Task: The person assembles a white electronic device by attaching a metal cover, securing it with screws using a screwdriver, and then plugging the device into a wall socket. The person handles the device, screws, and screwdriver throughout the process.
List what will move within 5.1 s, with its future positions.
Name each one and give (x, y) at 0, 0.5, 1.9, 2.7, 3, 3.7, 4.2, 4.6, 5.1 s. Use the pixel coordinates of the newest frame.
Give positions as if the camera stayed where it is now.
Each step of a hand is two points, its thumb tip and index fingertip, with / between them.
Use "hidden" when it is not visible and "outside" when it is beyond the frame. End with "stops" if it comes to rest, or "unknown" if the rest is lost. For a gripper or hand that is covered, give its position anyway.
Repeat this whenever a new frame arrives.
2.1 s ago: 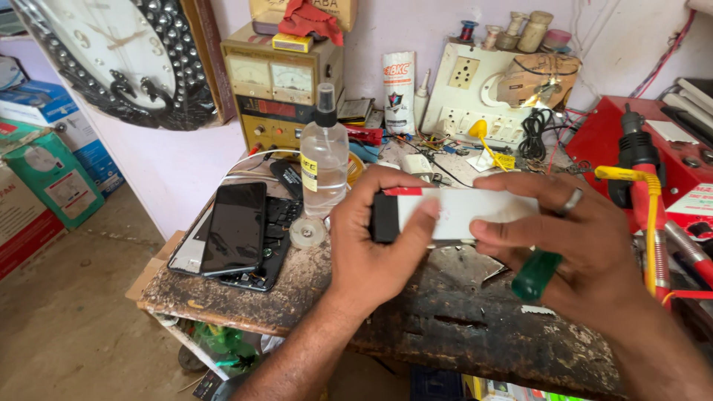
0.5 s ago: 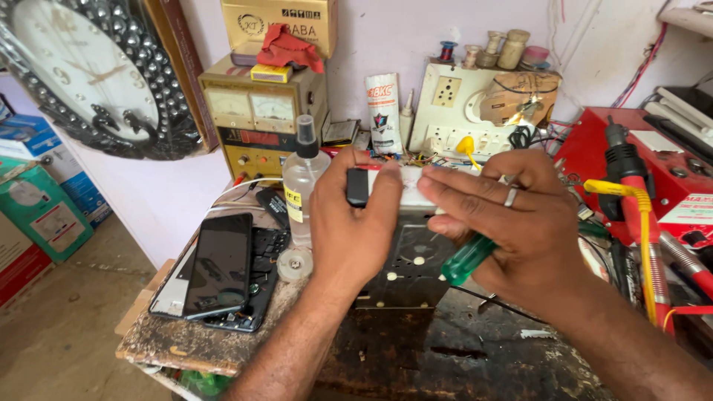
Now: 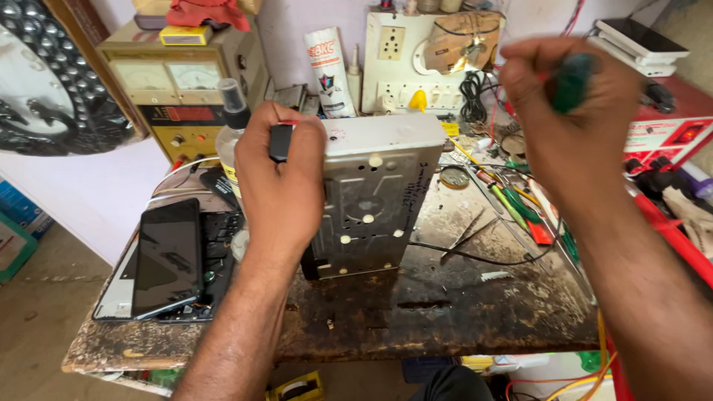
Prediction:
white metal set-top box: (362, 195) (368, 197) (388, 196) stops
green-handled screwdriver: (568, 85) (450, 196) (394, 96) outside outside outside (399, 6) (384, 9) (388, 14)
left hand: (307, 128)/(306, 137) (314, 124)/(315, 131) (347, 122)/(341, 115) (357, 124)/(365, 136) (356, 124)/(364, 136) (356, 122)/(366, 135) (360, 122)/(365, 133) (363, 127)/(361, 138) (361, 127)/(357, 137)
right hand: (510, 81)/(506, 79) (445, 209)/(451, 199) (376, 145)/(367, 141) outside outside (420, 10)/outside outside outside outside/(418, 7)

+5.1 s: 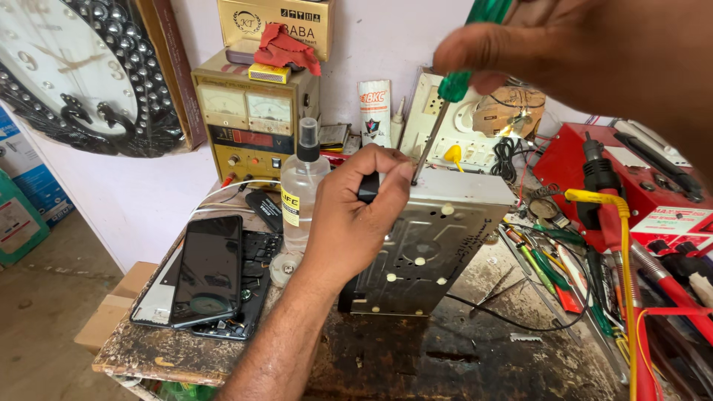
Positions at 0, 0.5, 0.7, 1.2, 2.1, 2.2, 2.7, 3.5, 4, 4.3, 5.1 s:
white metal set-top box: (423, 238) (420, 238) (421, 238) (416, 238) (402, 235) (399, 239) (396, 252) (421, 280) (412, 257) (406, 246) (424, 248)
green-handled screwdriver: (455, 82) (447, 85) (438, 78) (424, 67) (497, 102) (502, 104) (455, 217) (470, 214) (521, 183) (504, 184) (519, 190)
small screw: (413, 183) (409, 182) (410, 182) (401, 176) (385, 166) hidden hidden hidden hidden hidden hidden
left hand: (409, 174)/(404, 183) (404, 173)/(398, 181) (405, 173)/(399, 176) (416, 182)/(395, 178) (427, 202)/(382, 157) (428, 228)/(390, 160) (378, 281)/(365, 207) (375, 309)/(343, 263) (373, 271)/(339, 231) (371, 250)/(328, 199) (384, 244)/(344, 208)
right hand: (467, 51)/(483, 81) (457, 42)/(450, 49) (454, 38)/(437, 41) (420, 79)/(406, 26) (535, 59)/(520, 71) (502, 137)/(498, 130) (450, 232)/(454, 220) (471, 229)/(471, 223) (497, 196)/(493, 194) (487, 189)/(483, 185) (500, 193)/(496, 191)

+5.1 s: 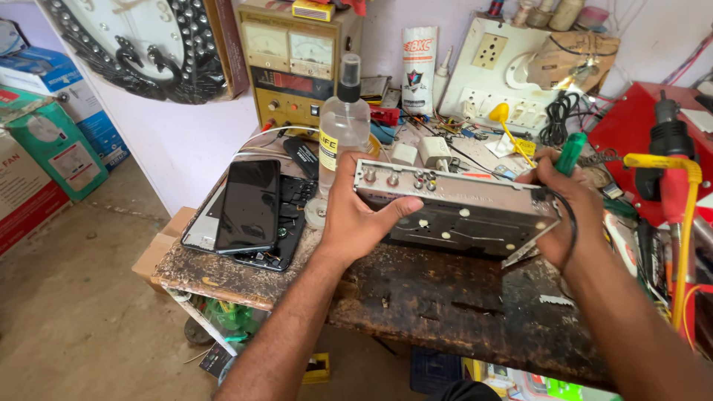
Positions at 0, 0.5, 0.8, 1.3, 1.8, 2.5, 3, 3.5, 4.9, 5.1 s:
white metal set-top box: (457, 209) (468, 219) stops
green-handled screwdriver: (569, 156) (456, 146) (397, 158) (383, 141) (380, 142) (368, 146) (364, 148) (371, 154) (403, 95) (404, 93)
left hand: (416, 201)/(378, 163) (424, 223)/(390, 177) (432, 221)/(405, 153) (430, 205)/(398, 147) (430, 204)/(401, 150) (424, 181)/(390, 150) (420, 178)/(390, 152) (422, 183)/(391, 158) (425, 173)/(394, 168) (425, 173)/(393, 169)
right hand: (547, 158)/(543, 156) (433, 172)/(430, 163) (396, 184)/(387, 180) (382, 172)/(378, 169) (388, 170)/(384, 165) (374, 173)/(374, 168) (383, 174)/(382, 170) (383, 174)/(380, 158) (380, 120)/(409, 29) (380, 122)/(409, 31)

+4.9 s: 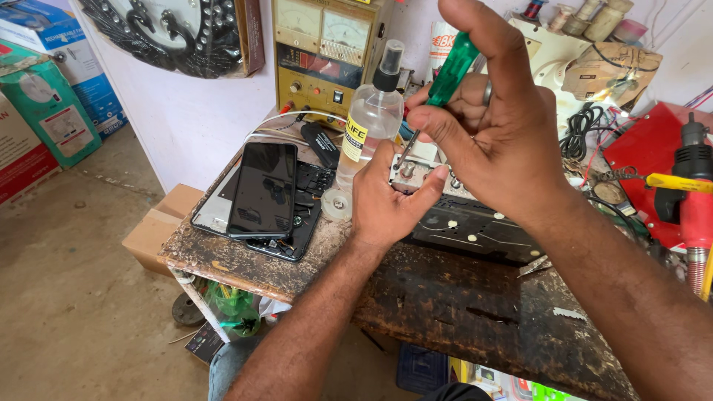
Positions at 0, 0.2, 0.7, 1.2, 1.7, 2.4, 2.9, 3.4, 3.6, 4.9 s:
green-handled screwdriver: (442, 89) (444, 87) (423, 83) (430, 85) (417, 100) (420, 84) (399, 84) (405, 78) (404, 72) (420, 51)
small screw: (394, 170) (394, 171) (394, 171) (394, 168) (393, 171) (391, 169) (394, 169) (392, 167) (392, 168) (398, 150)
left hand: (443, 173)/(410, 165) (443, 173)/(410, 166) (442, 173)/(409, 161) (438, 173)/(409, 162) (440, 173)/(410, 163) (438, 176)/(409, 164) (435, 176)/(404, 158) (436, 176)/(405, 163) (443, 183)/(406, 161) (448, 165)/(431, 150)
right hand: (412, 113)/(463, 19) (411, 116)/(462, 21) (413, 110)/(432, 10) (403, 122)/(391, 32) (414, 93)/(386, 10) (422, 86)/(402, 13) (370, 101)/(339, 23) (390, 99)/(379, 11) (383, 93)/outside (412, 76)/outside

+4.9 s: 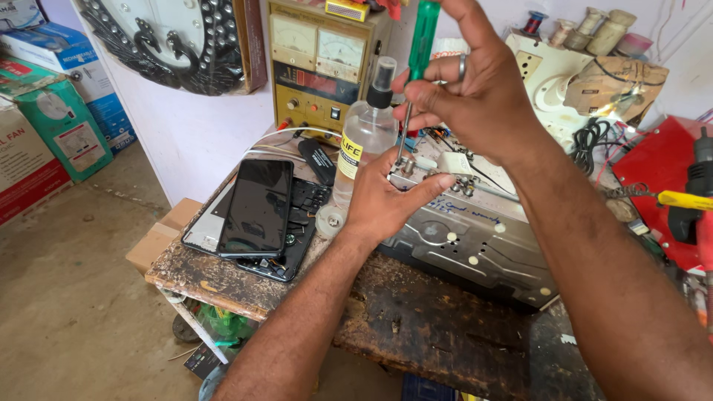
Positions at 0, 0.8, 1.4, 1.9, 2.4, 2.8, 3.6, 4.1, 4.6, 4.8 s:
green-handled screwdriver: (418, 67) (406, 84) (423, 81) (422, 85) (432, 87) (431, 85) (419, 88) (424, 83) (412, 85) (421, 90)
left hand: (448, 181)/(431, 166) (449, 186)/(431, 162) (454, 190)/(435, 162) (459, 196)/(435, 166) (463, 216)/(430, 167) (460, 216)/(427, 166) (457, 217)/(430, 170) (455, 214)/(427, 171) stops
right hand: (410, 92)/outside (412, 109)/(418, 15) (404, 105)/(439, 3) (416, 112)/(434, 15) (420, 111)/(455, 21) (418, 117)/(447, 21) (416, 117)/(437, 19) (414, 117)/(444, 28) (408, 122)/(433, 26) (405, 116)/(448, 17)

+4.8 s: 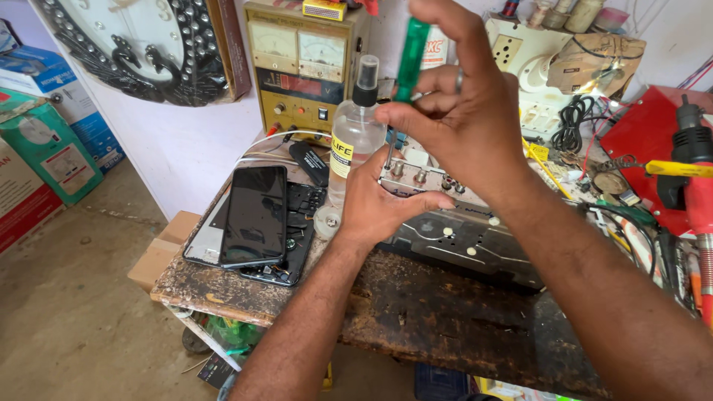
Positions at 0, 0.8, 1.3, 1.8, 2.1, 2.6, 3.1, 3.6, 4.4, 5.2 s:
white metal set-top box: (470, 232) (449, 239) (442, 233) (393, 227) (373, 218) (418, 242) (413, 229) (397, 230) (395, 236) (398, 238)
green-handled screwdriver: (405, 84) (385, 81) (682, 146) (532, 198) (520, 195) (483, 182) (507, 172) (652, 164) (676, 220) (600, 261)
left hand: (447, 203)/(418, 161) (434, 206)/(407, 160) (394, 241)/(374, 177) (377, 258)/(383, 164) (417, 266)/(412, 196) (463, 293)/(441, 213) (477, 265)/(459, 194) (541, 273)/(458, 196) (530, 249)/(473, 210) (540, 258)/(481, 217)
right hand: (392, 110)/(425, 9) (369, 116)/(398, 30) (639, 182)/(642, 167) (514, 216)/(513, 213) (503, 211)/(503, 208) (473, 201)/(488, 193) (490, 188)/(500, 184) (594, 173)/(598, 174) (580, 226)/(581, 207) (554, 255)/(551, 240)

